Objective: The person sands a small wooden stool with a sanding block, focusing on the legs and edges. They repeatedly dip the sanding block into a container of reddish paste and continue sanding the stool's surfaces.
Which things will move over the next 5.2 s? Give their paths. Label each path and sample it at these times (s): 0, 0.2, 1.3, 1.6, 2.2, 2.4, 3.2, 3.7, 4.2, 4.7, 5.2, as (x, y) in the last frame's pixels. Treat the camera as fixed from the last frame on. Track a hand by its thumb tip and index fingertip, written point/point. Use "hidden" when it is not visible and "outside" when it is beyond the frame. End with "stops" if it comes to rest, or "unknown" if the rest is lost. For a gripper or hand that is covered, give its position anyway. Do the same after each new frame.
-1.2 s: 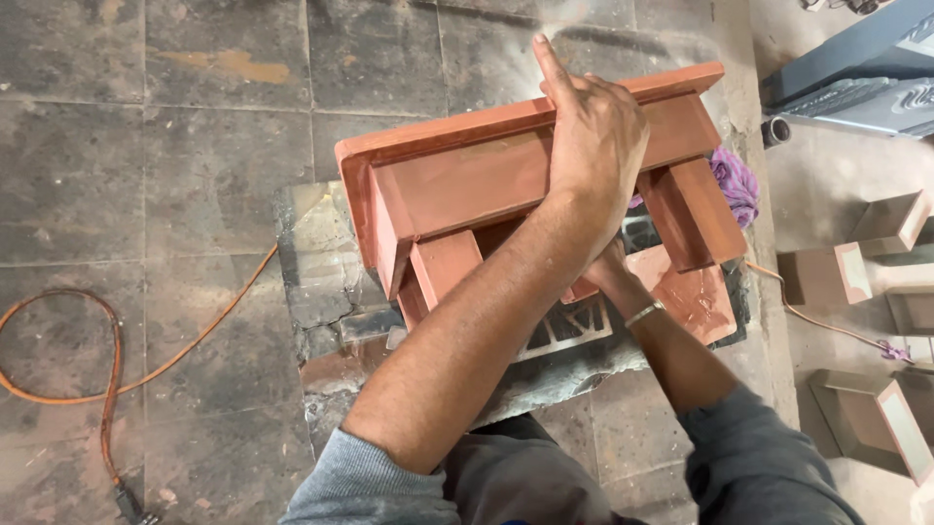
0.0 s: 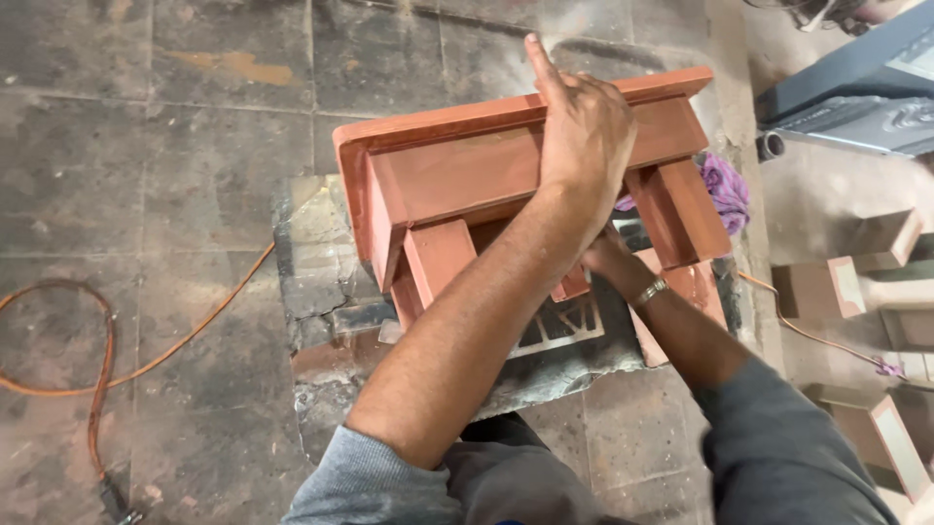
small reddish wooden stool: (518, 178) (528, 174) (517, 171) (525, 158) (562, 142) (581, 145) (608, 166) (603, 169) (610, 169) (619, 170) (650, 205)
small paste-stained sanding pad: hidden hidden (577, 275) (571, 262) (590, 278) (606, 282) (526, 244) (547, 238) (546, 300) (544, 377) (681, 315)
left hand: (582, 133)/(578, 78) (579, 130)/(578, 77) (564, 123)/(566, 79) (567, 111)/(573, 56) (609, 161)/(600, 36) (601, 156)/(608, 39) (600, 178)/(622, 67) (592, 184)/(603, 73) (595, 192)/(619, 76) (607, 186)/(633, 74) (641, 233)/(669, 137)
right hand: (562, 234)/(555, 220) (543, 204)/(537, 192) (590, 278)/(568, 266) (586, 288)/(574, 266) (594, 286)/(584, 282) (608, 287)/(593, 281) (543, 271)/(523, 249) (553, 260)/(544, 235) (552, 281)/(537, 260) (553, 378)/(550, 376) (679, 317)/(675, 315)

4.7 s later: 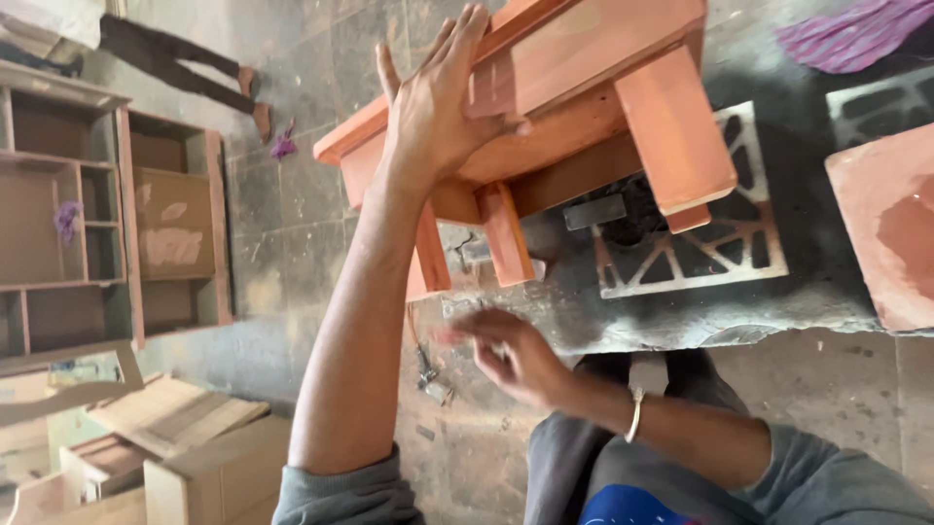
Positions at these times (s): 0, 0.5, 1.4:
small reddish wooden stool: (525, 109) (554, 145) (512, 146)
small paste-stained sanding pad: (455, 335) (820, 282) outside
left hand: (527, 130)/(477, 1) (574, 179)/(532, 58) (733, 150)/(637, 125)
right hand: (475, 338)/(461, 335) (817, 285)/(806, 283) outside

